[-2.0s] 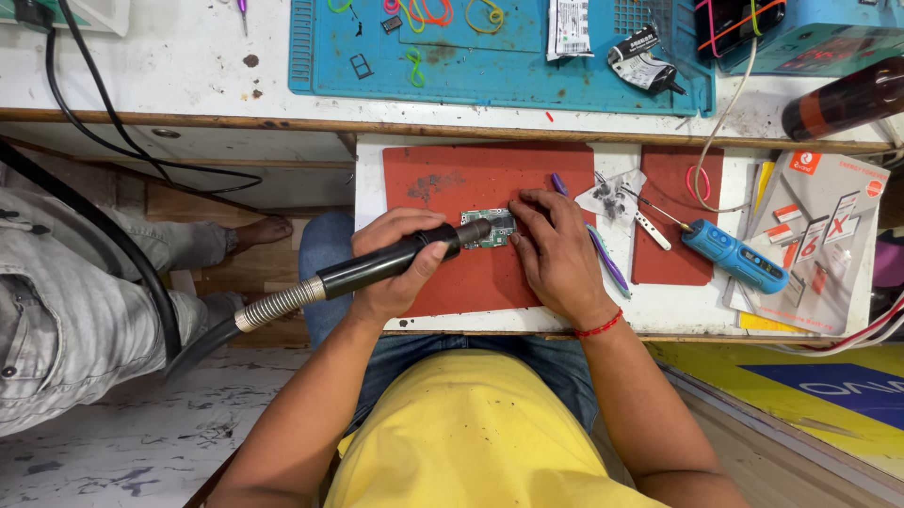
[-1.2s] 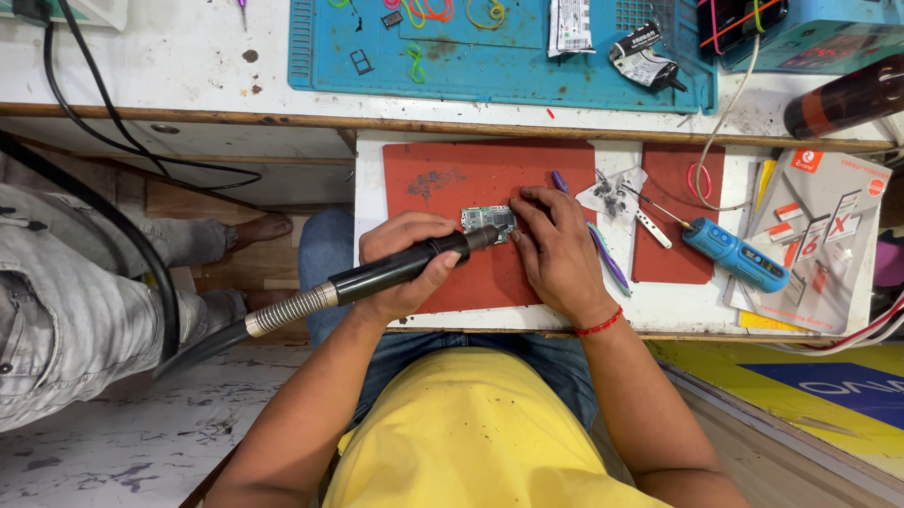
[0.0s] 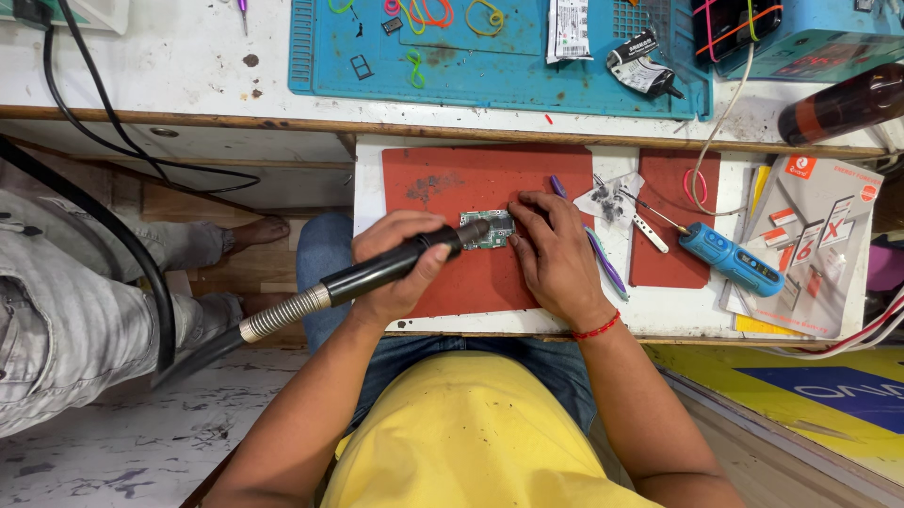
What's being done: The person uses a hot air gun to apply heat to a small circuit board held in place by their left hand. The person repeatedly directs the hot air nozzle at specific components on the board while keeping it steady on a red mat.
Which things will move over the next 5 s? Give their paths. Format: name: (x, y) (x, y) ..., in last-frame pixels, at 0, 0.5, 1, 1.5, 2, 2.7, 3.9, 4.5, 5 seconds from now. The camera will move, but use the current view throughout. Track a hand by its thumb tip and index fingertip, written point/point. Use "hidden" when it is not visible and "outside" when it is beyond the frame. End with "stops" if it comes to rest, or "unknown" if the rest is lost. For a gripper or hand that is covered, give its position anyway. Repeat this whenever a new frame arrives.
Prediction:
black hot air gun: (370, 272) (366, 273) (367, 273) (368, 272) (368, 270) (370, 273) (457, 368) (374, 286) (364, 268)
left hand: (447, 249)/(443, 227) (445, 251)/(441, 231) (445, 247)/(441, 228) (443, 244)/(439, 222) (442, 241)/(435, 220) (450, 250)/(446, 226) (517, 368)/(513, 347) (444, 264)/(440, 242) (432, 237)/(428, 218)
right hand: (514, 238)/(513, 205) (514, 238)/(514, 206) (514, 238)/(515, 206) (518, 232)/(519, 201) (518, 234)/(516, 203) (515, 239)/(517, 205) (571, 375)/(577, 345) (520, 265)/(521, 235) (515, 241)/(514, 208)

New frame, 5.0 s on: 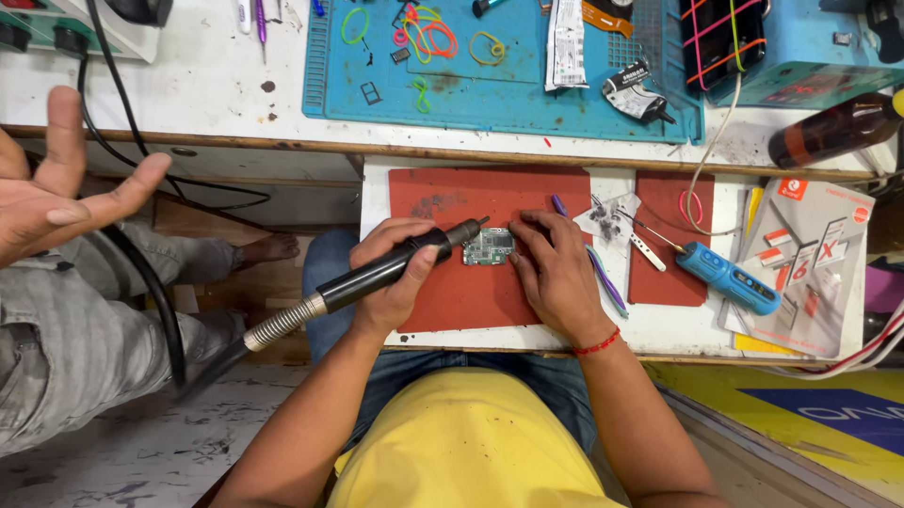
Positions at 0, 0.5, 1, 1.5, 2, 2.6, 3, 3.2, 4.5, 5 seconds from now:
left hand: (434, 250)/(430, 231) (436, 252)/(430, 232) (438, 253)/(430, 232) (442, 257)/(434, 234) (450, 260)/(444, 238) (453, 272)/(449, 247) (452, 264)/(449, 240) (439, 250)/(433, 228) (453, 262)/(448, 237) (457, 274)/(448, 247)

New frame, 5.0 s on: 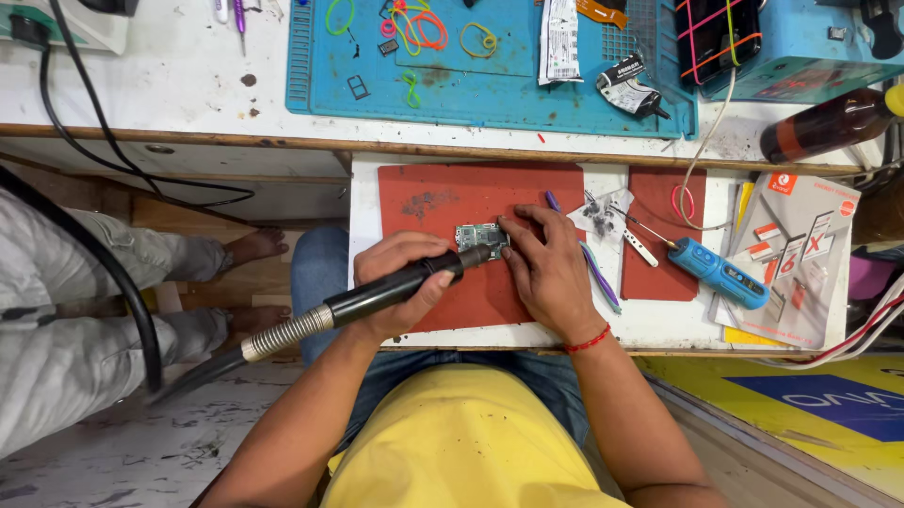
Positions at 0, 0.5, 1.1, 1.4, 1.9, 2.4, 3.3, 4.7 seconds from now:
left hand: (450, 278)/(441, 251) (450, 283)/(441, 256) (436, 258)/(429, 237) (439, 261)/(429, 237) (447, 265)/(437, 239) (450, 270)/(443, 245) (461, 277)/(450, 245) (451, 272)/(442, 245)

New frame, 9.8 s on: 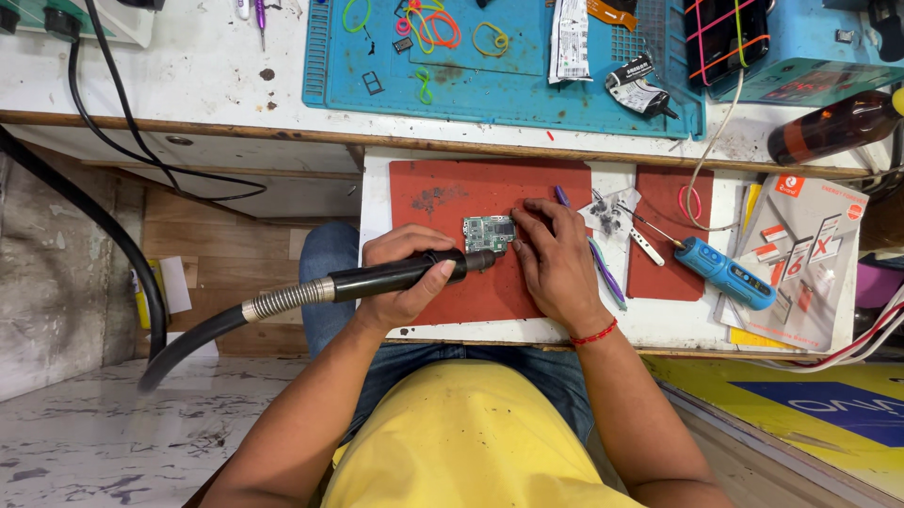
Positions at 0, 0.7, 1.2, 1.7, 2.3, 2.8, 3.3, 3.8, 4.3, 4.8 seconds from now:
left hand: (452, 268)/(448, 249) (456, 265)/(450, 240) (459, 269)/(451, 244) (461, 269)/(451, 243) (450, 252)/(442, 231) (457, 263)/(449, 239) stops

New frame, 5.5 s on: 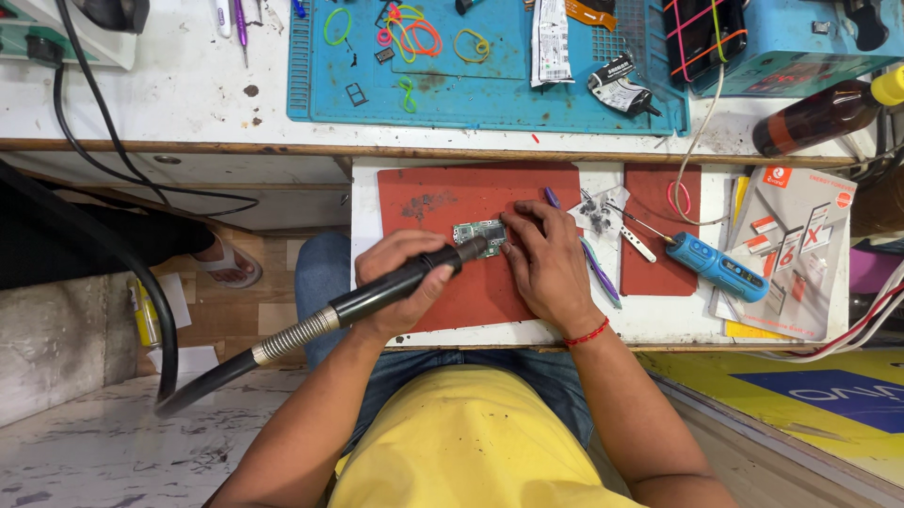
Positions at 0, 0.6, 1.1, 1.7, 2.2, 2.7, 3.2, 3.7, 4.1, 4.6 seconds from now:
left hand: (451, 270)/(440, 247) (437, 256)/(428, 236) (445, 265)/(435, 246) (455, 280)/(447, 255) (456, 279)/(446, 252) (452, 277)/(444, 252) (456, 275)/(444, 249) (449, 268)/(440, 243) (455, 277)/(447, 252) (457, 276)/(444, 249)

